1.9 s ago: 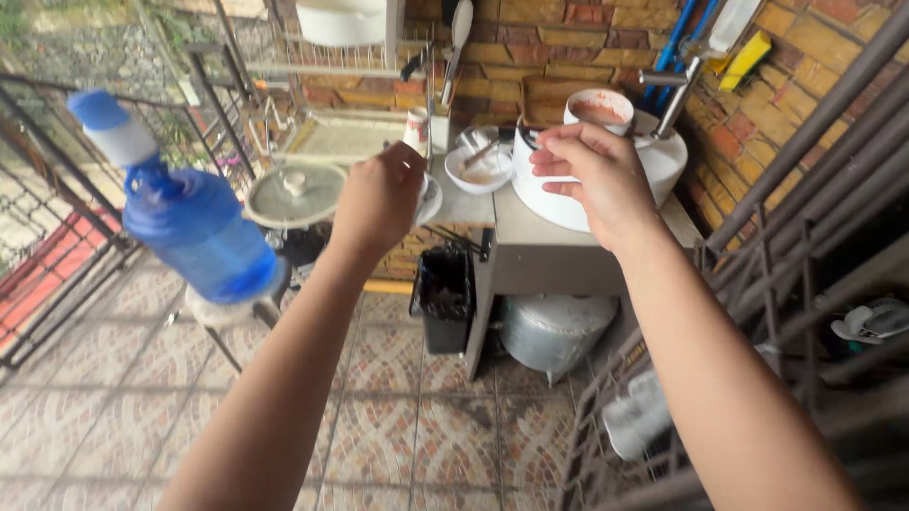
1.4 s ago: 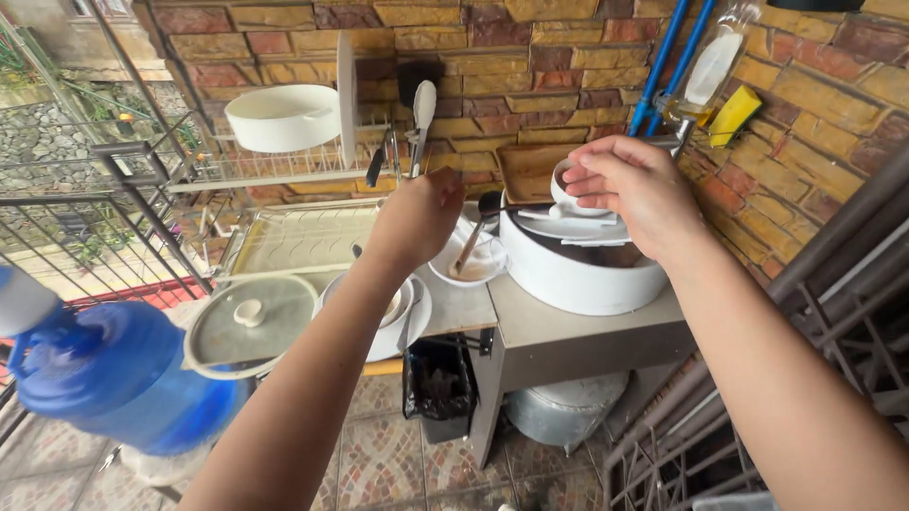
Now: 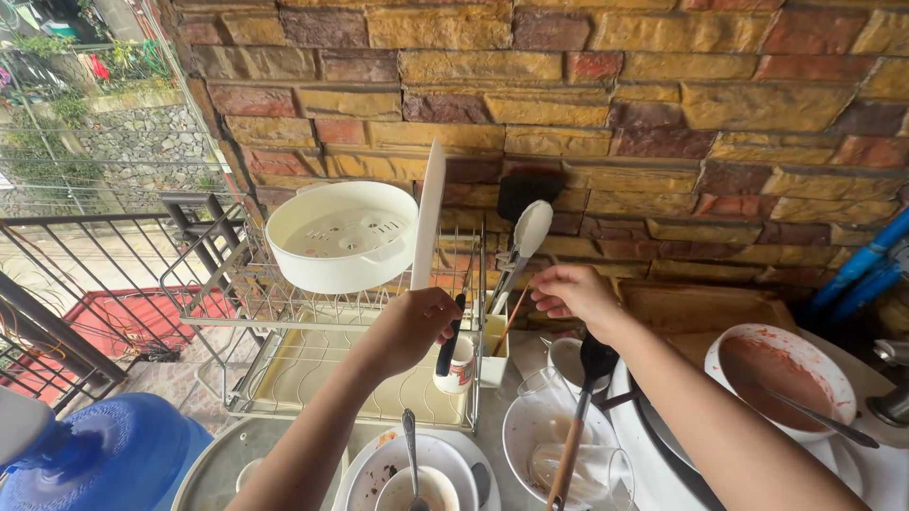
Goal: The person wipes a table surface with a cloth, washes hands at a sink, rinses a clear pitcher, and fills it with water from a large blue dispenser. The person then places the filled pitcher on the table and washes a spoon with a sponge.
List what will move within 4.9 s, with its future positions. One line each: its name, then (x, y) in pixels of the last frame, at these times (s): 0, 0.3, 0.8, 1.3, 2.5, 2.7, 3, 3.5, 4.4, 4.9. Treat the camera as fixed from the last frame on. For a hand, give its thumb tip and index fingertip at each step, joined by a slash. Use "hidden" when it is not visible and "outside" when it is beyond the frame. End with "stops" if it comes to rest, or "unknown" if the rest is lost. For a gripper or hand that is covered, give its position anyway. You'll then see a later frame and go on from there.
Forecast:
metal spoon: (413, 466) (413, 466) (413, 466) (413, 466) (427, 506) (430, 482) (536, 419) (835, 366) (840, 348) (807, 331)
yellow and green sponge: outside outside outside outside outside outside outside outside outside (765, 288)
left hand: (451, 310)/(454, 316) (448, 319)/(452, 325) (588, 335)/(589, 339) (513, 406)/(525, 412) (416, 460)/(421, 458) (417, 460)/(421, 453) (495, 411)/(499, 405) (774, 368)/(771, 369) (803, 360)/(820, 368) (794, 334)/(809, 349)
right hand: (543, 284)/(533, 284) (552, 284)/(544, 284) (773, 365)/(768, 364) (715, 354)/(710, 353) outside/(467, 502) (496, 500)/(495, 486) (636, 415)/(624, 404) outside outside (805, 265)/(818, 267)

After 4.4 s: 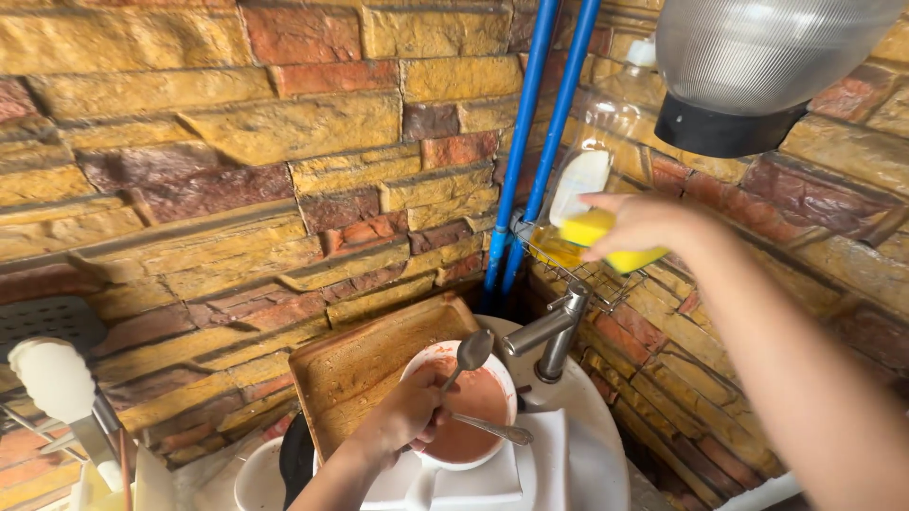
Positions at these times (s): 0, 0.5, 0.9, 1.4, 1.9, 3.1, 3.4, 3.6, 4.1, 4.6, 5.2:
metal spoon: (456, 373) (411, 386) (408, 375) (424, 368) (424, 355) (424, 336) (425, 352) (425, 363) (438, 376) (432, 414) (432, 353)
yellow and green sponge: (612, 240) (410, 314) (405, 333) (427, 316) (438, 294) (432, 351) (446, 352) (447, 356) (457, 373) (449, 320) (440, 293)
left hand: (438, 397)/(456, 393) (413, 383)/(431, 390) (420, 379)/(435, 393) (430, 374)/(439, 383) (425, 377)/(430, 379) (422, 372)/(436, 390) (409, 330)/(409, 353) (435, 318)/(451, 336) (444, 315)/(469, 335) (466, 350)/(457, 365) (440, 343)/(449, 352)
right hand: (585, 272)/(573, 208) (395, 306)/(411, 300) (397, 303)/(415, 317) (426, 269)/(433, 293) (447, 244)/(442, 270) (414, 331)/(415, 343) (427, 341)/(421, 339) (432, 334)/(423, 347) (444, 361)/(438, 353) (432, 328)/(441, 289) (447, 253)/(444, 274)

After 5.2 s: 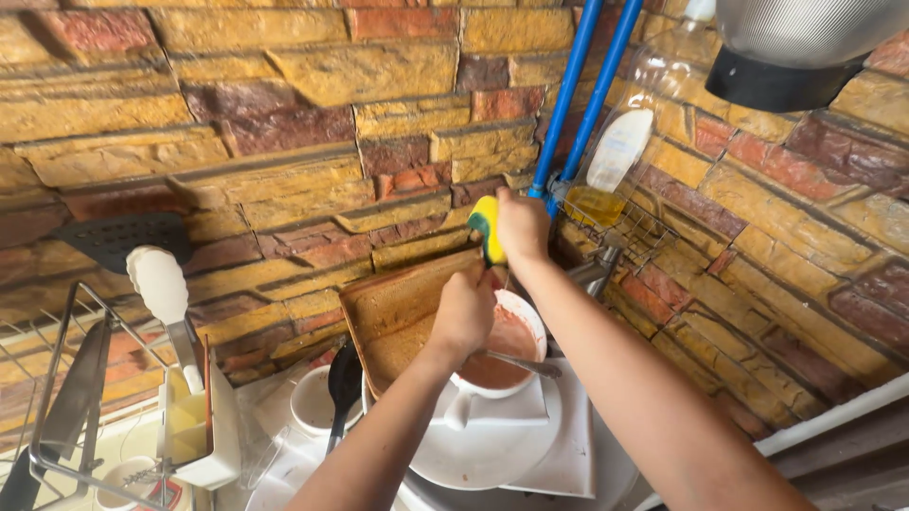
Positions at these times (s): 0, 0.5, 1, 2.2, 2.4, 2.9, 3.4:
metal spoon: (484, 275) (494, 270) (518, 252) (483, 267) (480, 266) (474, 264) (465, 285)
yellow and green sponge: (489, 229) (494, 244) (610, 198) (491, 212) (485, 260) (519, 200) (484, 260)
left hand: (486, 275)/(493, 284) (496, 280)/(498, 297) (515, 257)/(522, 277) (483, 272)/(493, 290) (492, 285)/(500, 302) (470, 273)/(480, 292) (466, 284)/(469, 306)
right hand: (496, 192)/(491, 213) (502, 196)/(505, 218) (615, 161)/(615, 168) (503, 189)/(491, 182) (471, 241)/(486, 244) (521, 175)/(514, 170) (490, 259)/(472, 242)

